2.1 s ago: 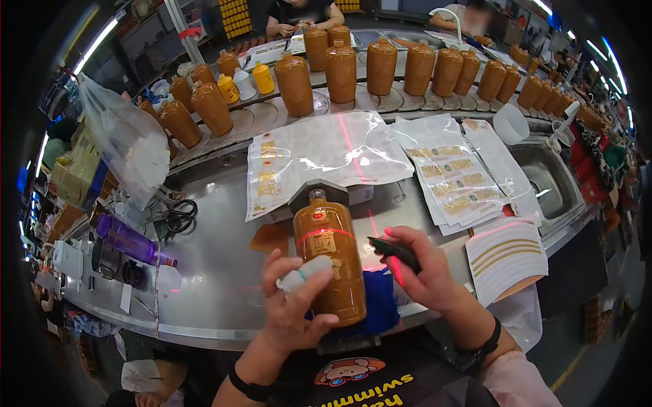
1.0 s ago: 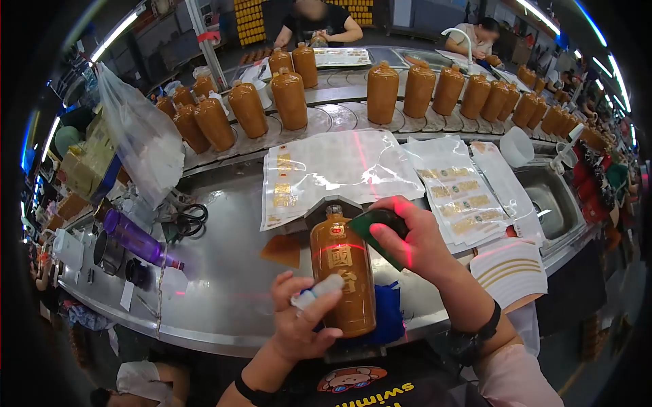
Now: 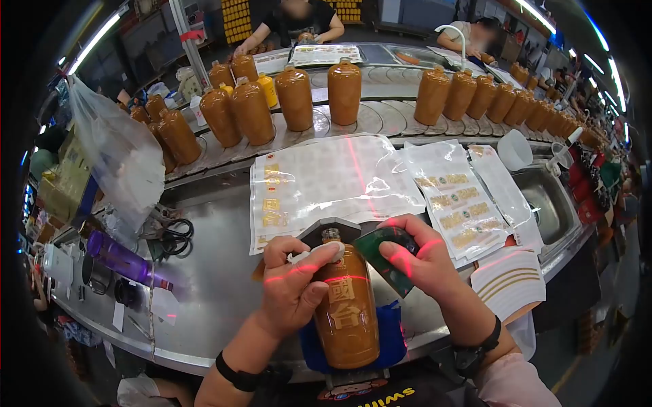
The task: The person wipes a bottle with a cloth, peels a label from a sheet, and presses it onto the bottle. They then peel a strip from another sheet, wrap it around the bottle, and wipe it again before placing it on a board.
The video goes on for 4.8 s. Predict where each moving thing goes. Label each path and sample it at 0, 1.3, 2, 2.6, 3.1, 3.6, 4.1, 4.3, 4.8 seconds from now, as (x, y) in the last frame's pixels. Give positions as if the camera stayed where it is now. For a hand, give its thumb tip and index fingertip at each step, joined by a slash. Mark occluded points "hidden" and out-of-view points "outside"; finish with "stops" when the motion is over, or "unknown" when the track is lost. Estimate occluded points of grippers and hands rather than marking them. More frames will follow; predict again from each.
brown ceramic bottle with gold characters: (344, 303) (342, 307) (353, 308) (345, 297) (337, 286) (334, 302) (331, 308) (327, 315) (329, 314)
green plastic scraper: (387, 256) (364, 326) hidden hidden hidden hidden hidden hidden hidden
white wiping cloth: (318, 253) (300, 335) (351, 305) (330, 313) (347, 323) (364, 332) (357, 341) (346, 344) (343, 343)
gold patterned label with green emblem: (442, 180) (442, 180) (442, 180) (440, 166) (449, 172) (460, 179) (455, 194) (452, 201) (446, 201)
left hand: (335, 287)/(336, 253) (348, 372)/(310, 323) (369, 352)/(365, 305) (342, 351)/(338, 318) (372, 341)/(370, 318) (382, 363)/(376, 343) (379, 366)/(376, 351) (370, 368)/(365, 348) (366, 370)/(362, 343)
right hand: (381, 250)/(380, 232) (376, 336)/(368, 324) (462, 231)/(448, 220) (457, 157)/(465, 152) (471, 138)/(475, 131) (476, 147)/(476, 141) (486, 159)/(484, 151) (486, 165)/(484, 160) (478, 165)/(480, 162)

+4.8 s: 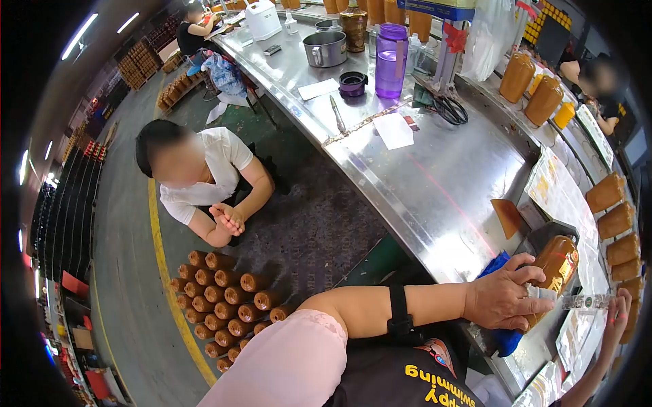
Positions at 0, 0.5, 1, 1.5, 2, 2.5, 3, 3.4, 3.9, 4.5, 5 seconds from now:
brown ceramic bottle with gold characters: (550, 273) (550, 275) (547, 279) (547, 278) (552, 281) (550, 279) (556, 278) (566, 288) stops
white wiping cloth: (540, 297) (537, 293) (528, 289) (529, 292) (545, 282) (548, 272) (547, 300) (579, 277) hidden hidden hidden
gold patterned label with green emblem: (588, 301) (587, 296) (586, 291) (597, 294) (589, 317) (585, 318) (593, 311) (589, 315) (532, 307) stops
left hand: (525, 329)/(548, 308) (524, 331)/(544, 306) (519, 323)/(527, 301) (512, 329)/(528, 304) (530, 313)/(544, 296) (534, 301)/(547, 286) (531, 332)/(545, 317) (568, 312)/(566, 309) (527, 289)/(519, 291) stops
right hand: (615, 302)/(616, 303) (616, 285)/(623, 274) (597, 296)/(597, 300) (605, 301)/(606, 305) (590, 328)/(592, 332) (589, 335)/(590, 341) (594, 326)/(598, 332) (603, 336)/(607, 339) (542, 333)/(540, 339) (541, 329)/(538, 336) (538, 326)/(535, 332)

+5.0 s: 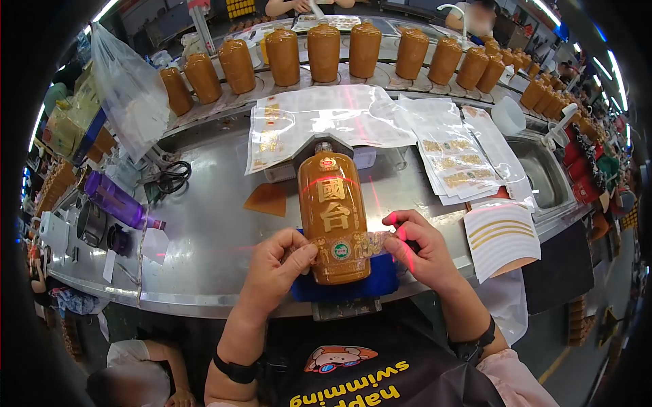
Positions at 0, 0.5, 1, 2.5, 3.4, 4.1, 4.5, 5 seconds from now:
brown ceramic bottle with gold characters: (333, 216) (332, 217) (329, 216) (329, 217) (335, 216) (350, 209) (343, 216) (332, 219)
green plastic scraper: (410, 240) hidden hidden hidden (406, 238) (384, 248) (370, 215) (376, 189)
white wiping cloth: hidden hidden hidden (292, 236) (292, 233) (349, 253) (290, 238) (286, 240)
gold patterned label with green emblem: (341, 249) (341, 250) (342, 250) (324, 251) (330, 248) (333, 248) (335, 248) (326, 251)
left hand: (314, 248)/(309, 256) (313, 248)/(309, 256) (303, 249)/(297, 242) (351, 281)/(301, 225) (356, 281)/(300, 223) (358, 282)/(373, 251) (348, 277)/(301, 220) (347, 280)/(297, 223)
right hand: (387, 244)/(393, 248) (355, 254)/(365, 199) (353, 255)/(365, 197) (363, 266)/(366, 207) (386, 253)/(389, 214) (381, 238)/(382, 226) (369, 226)/(370, 206) (368, 198)/(373, 185)

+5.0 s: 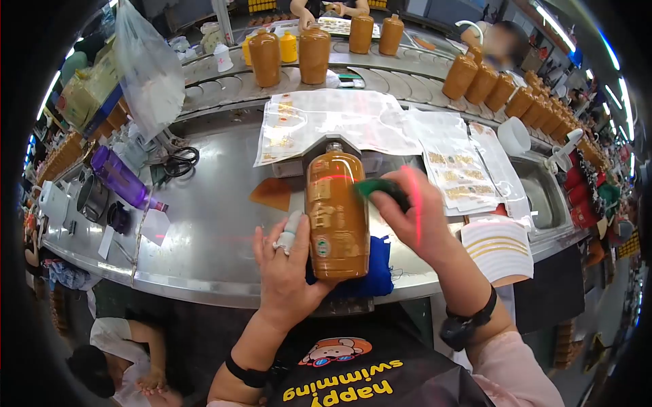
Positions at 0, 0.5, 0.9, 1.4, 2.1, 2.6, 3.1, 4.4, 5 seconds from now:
green plastic scraper: (381, 191) (388, 218) (380, 235) (387, 219) (381, 243) (354, 275) (367, 257) (380, 241) (380, 242)
white wiping cloth: (288, 232) (287, 238) (301, 241) (320, 244) (311, 252) (289, 230) (289, 229) hidden (318, 244)
gold patterned label with green emblem: (326, 247) (338, 246) (342, 246) (342, 247) (338, 247) (345, 245) (337, 242) (339, 242) (344, 243)
left hand: (343, 277)/(301, 217) (346, 284)/(298, 213) (339, 237)/(303, 197) (351, 286)/(339, 237) (339, 280)/(325, 242) (341, 276)/(301, 218) (342, 279)/(302, 213) (329, 234)/(300, 199) (352, 279)/(332, 231)
right hand: (372, 199)/(378, 187) (382, 205)/(383, 201) (378, 225)/(377, 221) (379, 227)/(386, 215) (377, 234)/(380, 229) (358, 283)/(345, 269) (356, 270)/(353, 251) (378, 232)/(379, 230) (377, 231)/(380, 230)

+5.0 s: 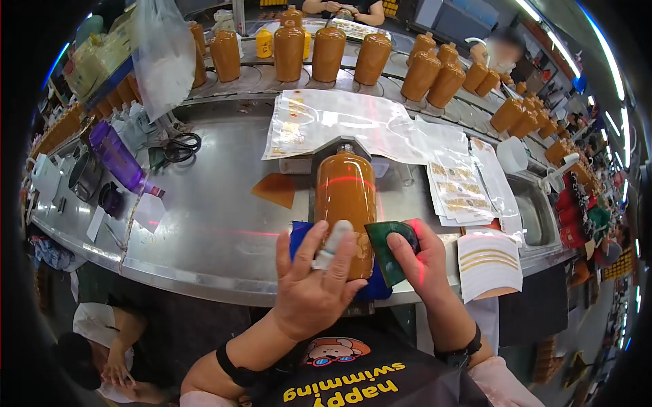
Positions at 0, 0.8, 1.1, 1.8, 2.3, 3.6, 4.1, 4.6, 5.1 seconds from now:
brown ceramic bottle with gold characters: (345, 214) (353, 217) (361, 213) (347, 217) (347, 218) (348, 218) (340, 219) (342, 218) (346, 217)
green plastic scraper: (390, 247) (381, 278) (383, 268) hidden hidden hidden hidden hidden hidden
white wiping cloth: (332, 245) (308, 242) (339, 270) hidden hidden (289, 248) (297, 242) (299, 242) (293, 235)
gold patterned label with green emblem: (359, 246) (357, 248) (349, 246) (331, 242) (331, 240) (358, 248) (343, 246) stops
thin gold strip: (489, 261) (489, 261) (489, 261) (481, 265) (478, 271) (344, 280) (342, 282) (352, 281) (352, 276)
left hand: (363, 281)/(349, 234) (358, 284)/(315, 221) (358, 302)/(350, 258) (320, 281)/(306, 241) (321, 281)/(308, 243) (316, 274)/(312, 275) (335, 280)/(316, 234) (336, 283)/(328, 277) (332, 271)/(311, 239)
right hand: (389, 237)/(390, 235) (388, 287)/(394, 272) (386, 266)/(385, 251) (492, 271)/(488, 262) (484, 278)/(485, 271) (367, 280)/(376, 274) (365, 283)/(374, 277) (372, 284)/(381, 279) (372, 277)/(381, 275)

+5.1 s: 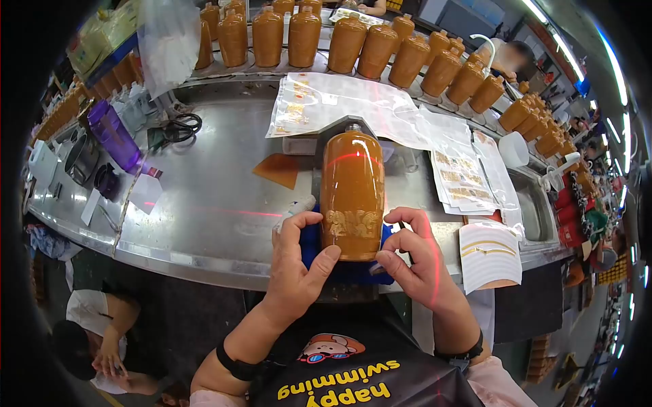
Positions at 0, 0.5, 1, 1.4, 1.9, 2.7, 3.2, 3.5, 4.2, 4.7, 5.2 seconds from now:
white wiping cloth: (295, 212) hidden hidden hidden hidden hidden (324, 266) (337, 267) (331, 269) (331, 267) (324, 263)
thin gold strip: (357, 256) (364, 255) (370, 255) (375, 255) (371, 255) (353, 257) (380, 255) (392, 254) (400, 253) (407, 253) (409, 254)
left hand: (336, 251)/(315, 217) (343, 248)/(318, 207) (345, 250)/(319, 206) (341, 247)/(319, 206) (350, 251)/(319, 206) (317, 243)/(309, 212) (336, 279)/(346, 280) (340, 279)/(356, 282) (337, 277)/(351, 280) stops
right hand: (378, 258)/(387, 256) (382, 256)/(390, 255) (382, 257)/(388, 255) (396, 249)/(387, 255) (375, 261)/(385, 258) (372, 262)/(383, 259) (392, 260)/(393, 261) (399, 266)/(402, 263) (408, 265)/(411, 262) (413, 265)/(416, 264) (419, 268)/(423, 267)

